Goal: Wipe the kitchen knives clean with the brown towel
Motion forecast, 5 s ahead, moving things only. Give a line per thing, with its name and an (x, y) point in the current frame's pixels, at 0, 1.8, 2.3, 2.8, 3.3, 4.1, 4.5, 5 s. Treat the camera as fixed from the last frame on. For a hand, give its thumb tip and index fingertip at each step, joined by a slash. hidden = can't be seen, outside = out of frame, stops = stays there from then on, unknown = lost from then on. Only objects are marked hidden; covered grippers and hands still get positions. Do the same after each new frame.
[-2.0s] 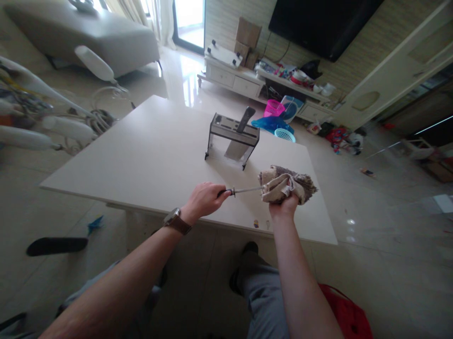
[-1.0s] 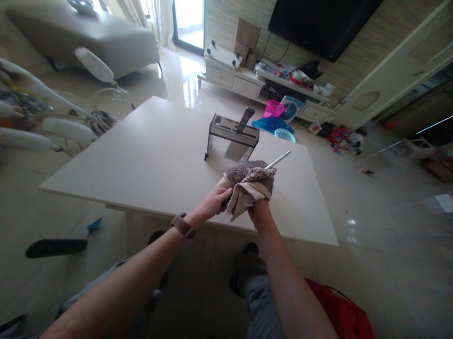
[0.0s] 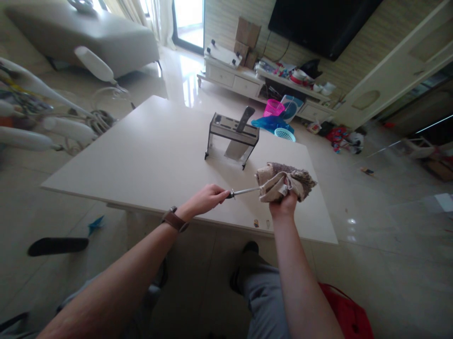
brown and beige towel: (285, 183) (284, 183) (282, 183) (247, 184) (259, 183) (283, 184) (247, 186) (262, 185)
honing steel with black handle: (251, 189) (251, 188) (246, 173) (256, 175) (257, 182) (249, 175) (254, 173) (253, 183)
left hand: (232, 192)/(220, 205) (231, 192)/(224, 198) (225, 183)/(218, 197) (237, 187)/(229, 204) (236, 189)/(226, 205) (229, 184)/(221, 200) (235, 185)/(228, 201) (237, 189)/(226, 207)
right hand: (286, 180)/(282, 177) (285, 181)/(283, 177) (284, 180)/(282, 177) (244, 184)/(246, 182) (258, 182)/(260, 178) (287, 181)/(282, 177) (244, 185)/(246, 181) (260, 183)/(262, 181)

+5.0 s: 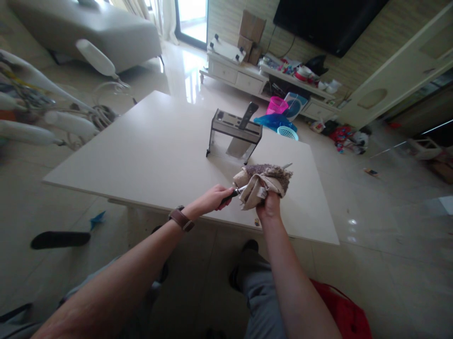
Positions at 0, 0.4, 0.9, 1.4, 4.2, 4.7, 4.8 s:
brown and beige towel: (263, 184) (258, 184) (252, 184) (265, 181) hidden (196, 186) (196, 186)
honing steel with black handle: (255, 182) (252, 189) (255, 168) (255, 181) (213, 139) (235, 155) (240, 161)
left hand: (238, 188)/(227, 205) (233, 190)/(220, 205) (234, 183)/(228, 193) (236, 188)/(229, 195) (200, 164)/(200, 179) (224, 180)/(221, 195) (230, 183)/(226, 200)

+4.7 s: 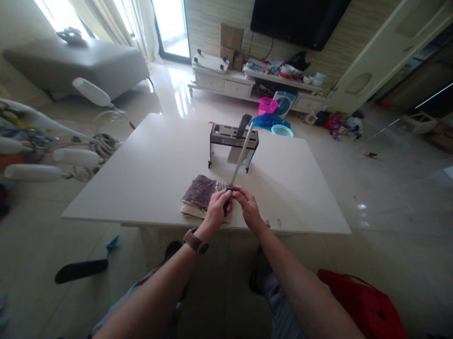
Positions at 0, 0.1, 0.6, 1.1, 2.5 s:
honing steel with black handle: (238, 167) (243, 170) (269, 187) (263, 196) (264, 200)
left hand: (231, 190)/(230, 205) (237, 192)/(236, 208) (252, 216)/(252, 215) (253, 218)/(254, 218) (217, 210)/(218, 215)
right hand: (236, 191)/(230, 187) (237, 192)/(230, 190) (268, 194)/(269, 200) (263, 203)/(264, 206) (244, 129)/(242, 129)

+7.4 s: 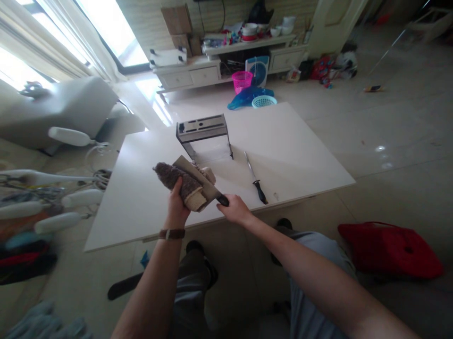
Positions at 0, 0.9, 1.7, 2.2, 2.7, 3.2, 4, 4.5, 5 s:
brown and beige towel: (181, 185) (189, 187) (190, 185) (196, 185) (199, 186) (200, 186) stops
cleaver with black handle: (200, 179) (198, 175) (201, 174) (205, 173) (206, 172) stops
left hand: (182, 177)/(186, 174) (191, 182)/(192, 179) (193, 178)/(192, 177) (200, 180)/(199, 179) (202, 180)/(201, 180) (204, 181)/(201, 179) stops

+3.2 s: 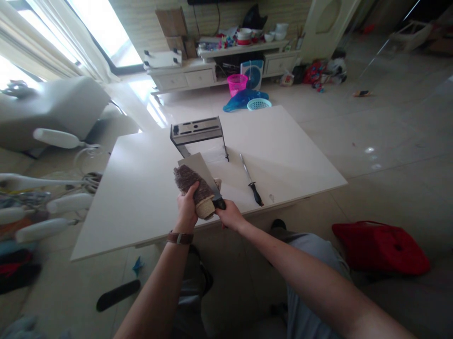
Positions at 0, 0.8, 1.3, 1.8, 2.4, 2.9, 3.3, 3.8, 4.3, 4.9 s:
brown and beige towel: (195, 189) (196, 189) (197, 189) (197, 190) (186, 186) (202, 190) (200, 190) (198, 191) (196, 193) (187, 189)
left hand: (198, 183)/(196, 182) (199, 184)/(198, 182) (200, 184)/(198, 183) (200, 184)/(199, 183) (188, 179)/(187, 178) (209, 189)/(206, 185) (211, 190)/(205, 184) (206, 190)/(203, 183) (206, 198)/(199, 186) (196, 187)/(191, 181)
right hand: (213, 210)/(213, 211) (213, 209)/(213, 211) (213, 210)/(213, 210) (213, 209)/(214, 211) (213, 207)/(214, 207) (217, 202)/(216, 203) (220, 201)/(220, 201) (219, 201)/(218, 201) (221, 201)/(220, 201) (219, 204)/(217, 205)

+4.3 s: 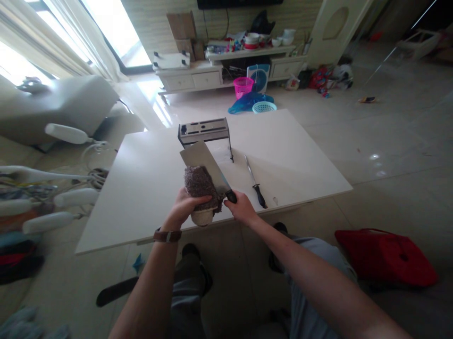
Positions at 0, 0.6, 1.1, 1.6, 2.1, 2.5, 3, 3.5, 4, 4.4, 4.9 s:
brown and beige towel: (201, 192) (192, 188) (160, 184) (168, 182) (180, 185) (165, 183) (188, 187) (204, 192) stops
cleaver with black handle: (208, 169) (201, 174) (197, 188) (201, 187) (201, 181) (200, 187) (202, 177) (207, 170) stops
left hand: (211, 197)/(204, 186) (202, 187)/(196, 180) (168, 177)/(169, 173) (177, 178)/(177, 173) (186, 179)/(186, 175) (173, 177)/(176, 173) (197, 182)/(195, 178) (214, 190)/(208, 183) (216, 191)/(211, 184) stops
right hand: (225, 201)/(225, 202) (223, 205)/(221, 205) (223, 210)/(222, 211) (223, 209)/(221, 210) (221, 207)/(221, 209) (222, 210)/(221, 211) (222, 208)/(222, 210) (222, 202)/(220, 203) stops

